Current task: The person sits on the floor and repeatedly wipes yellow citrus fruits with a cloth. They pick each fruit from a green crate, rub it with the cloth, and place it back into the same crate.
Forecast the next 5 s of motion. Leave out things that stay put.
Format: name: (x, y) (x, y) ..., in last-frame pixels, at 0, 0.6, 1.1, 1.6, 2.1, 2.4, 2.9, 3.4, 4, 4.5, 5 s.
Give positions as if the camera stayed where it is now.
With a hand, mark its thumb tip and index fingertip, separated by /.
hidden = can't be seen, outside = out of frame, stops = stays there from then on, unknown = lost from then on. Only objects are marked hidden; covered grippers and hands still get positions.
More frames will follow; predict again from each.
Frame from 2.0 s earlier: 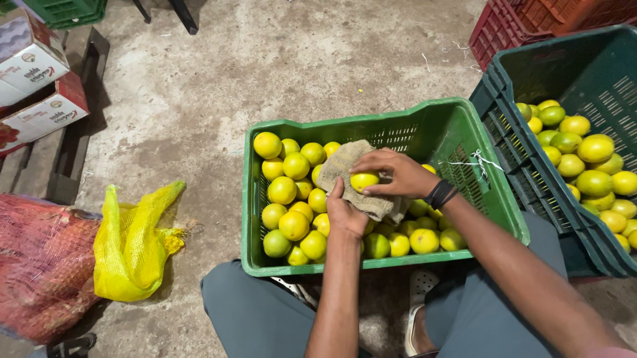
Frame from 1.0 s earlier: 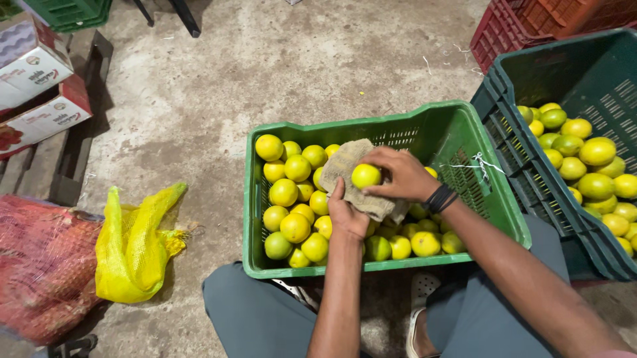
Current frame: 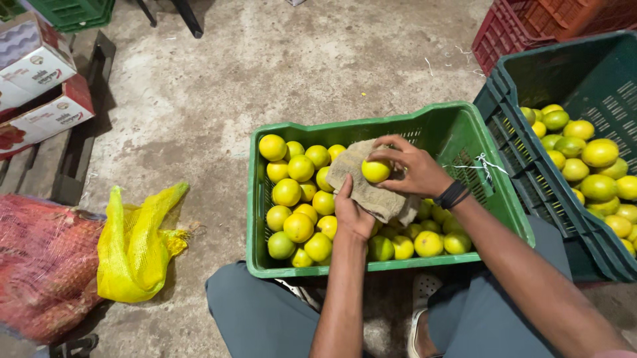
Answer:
beige cloth: (362, 187) (362, 188) (365, 179) (356, 170) (350, 168) (351, 169) (348, 170) (347, 172) (349, 163) (349, 166) (350, 169)
small yellow-green citrus fruit: (375, 169) (375, 170) (389, 155) (582, 163) hidden hidden hidden hidden hidden hidden hidden
yellow-green citrus fruit: hidden hidden hidden hidden hidden hidden (366, 158) (364, 166) (364, 180) (366, 178) (369, 184)
left hand: (347, 175)/(363, 163) (348, 175)/(367, 163) (342, 176)/(361, 164) (327, 177)/(344, 162) (330, 174)/(340, 161) (331, 174)/(339, 161) (340, 172)/(354, 158) (337, 173)/(354, 160) (339, 176)/(357, 163) stops
right hand: (378, 186)/(369, 159) (375, 187)/(370, 163) (395, 170)/(387, 148) (446, 132)/(448, 117) (387, 195)/(379, 186) (392, 205)/(381, 187) (372, 176)/(373, 143) (369, 187)/(363, 151) (367, 200)/(356, 165) (374, 192)/(364, 160) (373, 193)/(361, 168)

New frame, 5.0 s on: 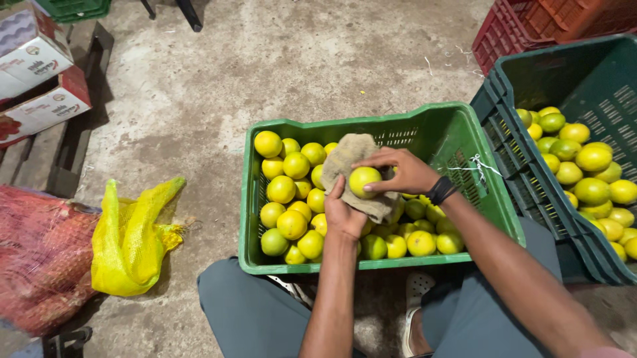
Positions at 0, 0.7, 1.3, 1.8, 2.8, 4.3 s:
beige cloth: (346, 167) (342, 170) (343, 176) (345, 175) (348, 171) (355, 180)
yellow-green citrus fruit: (365, 182) (359, 176) (360, 165) (361, 162) (367, 177) (375, 178)
right hand: (369, 191)/(357, 166) (363, 178)/(359, 155) (363, 179)/(363, 149) (366, 176)/(367, 143) (368, 183)/(366, 164) (375, 194)/(366, 161)

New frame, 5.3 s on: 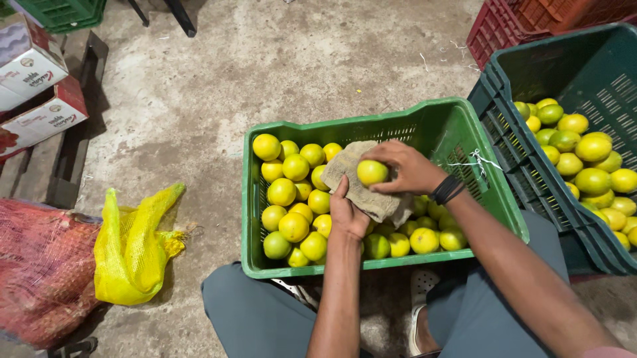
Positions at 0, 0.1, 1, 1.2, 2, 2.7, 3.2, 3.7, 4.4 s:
beige cloth: (356, 184) (360, 185) (360, 189) (348, 176) (349, 177) (359, 181) (365, 182) (360, 184) (352, 167)
yellow-green citrus fruit: (372, 172) (373, 167) (367, 166) (367, 181) (366, 179) (374, 160) (377, 156) (367, 163) (369, 177)
right hand: (372, 190)/(362, 158) (375, 186)/(365, 152) (375, 183)/(365, 144) (374, 195)/(362, 159) (373, 196)/(359, 162) (375, 178)/(375, 143) (378, 175)/(376, 139) (374, 183)/(361, 148) (372, 190)/(359, 161)

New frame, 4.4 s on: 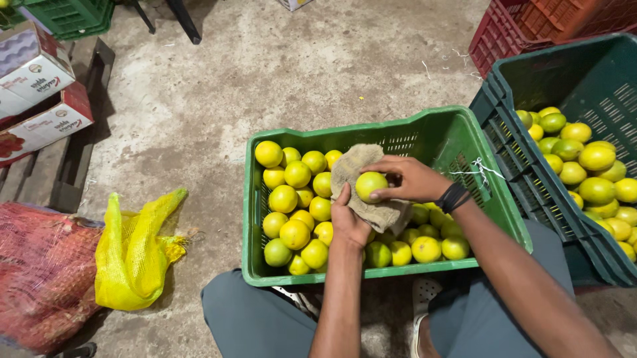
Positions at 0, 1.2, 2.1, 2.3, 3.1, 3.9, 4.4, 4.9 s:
beige cloth: (354, 175) (365, 199) (356, 178) (350, 177) (347, 179) stops
yellow-green citrus fruit: (371, 187) (373, 179) (568, 113) (536, 116) stops
yellow citrus fruit: hidden hidden hidden hidden (403, 138) (360, 189) stops
left hand: (345, 183)/(361, 171) (342, 183)/(362, 170) (327, 186)/(344, 171) (318, 188)/(334, 169) (320, 186)/(335, 170) (336, 184)/(353, 172) stops
right hand: (374, 199)/(361, 170) (372, 197)/(362, 166) (476, 113)/(494, 98) (404, 168)/(407, 154) (400, 146)/(411, 128) (368, 206)/(358, 177) (369, 198)/(359, 174) (365, 202)/(351, 178)

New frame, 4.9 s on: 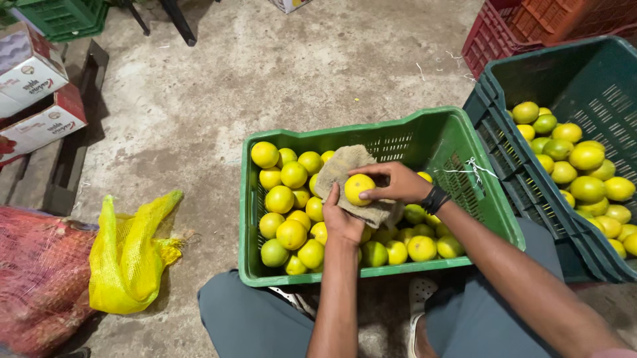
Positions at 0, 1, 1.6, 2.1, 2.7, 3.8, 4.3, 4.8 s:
beige cloth: (342, 173) (345, 170) (343, 178) (342, 174) (342, 179) (341, 174) (370, 196) (369, 199)
yellow citrus fruit: (359, 189) (365, 187) (362, 183) (361, 186) (358, 178) (362, 182) (370, 171) (367, 176)
left hand: (334, 183)/(347, 170) (333, 183)/(348, 168) (328, 184)/(345, 169) (330, 183)/(347, 168) (329, 183)/(346, 169) (331, 183)/(348, 168) (347, 180)/(368, 170) (345, 182)/(363, 172)
right hand: (362, 199)/(348, 176) (364, 200)/(356, 175) (367, 198)/(354, 165) (366, 185)/(360, 166) (367, 179)/(364, 159) (372, 190)/(357, 168) (365, 188)/(366, 157) (367, 197)/(362, 162)

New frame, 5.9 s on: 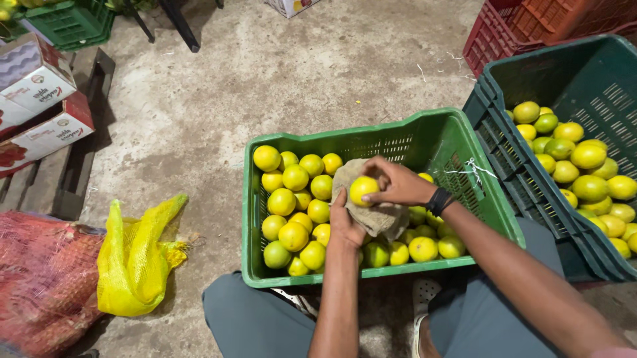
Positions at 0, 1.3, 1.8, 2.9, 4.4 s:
beige cloth: (368, 211) (364, 202) (362, 197) (366, 197) (357, 198)
yellow citrus fruit: (364, 191) (365, 181) (366, 174) (366, 172) (362, 179)
left hand: (343, 189)/(362, 180) (342, 186)/(359, 176) (340, 186)/(356, 175) (340, 185)/(358, 173) (336, 185)/(349, 173)
right hand: (365, 200)/(363, 173) (365, 196)/(363, 169) (363, 192)/(362, 161) (371, 192)/(363, 156) (361, 193)/(357, 157)

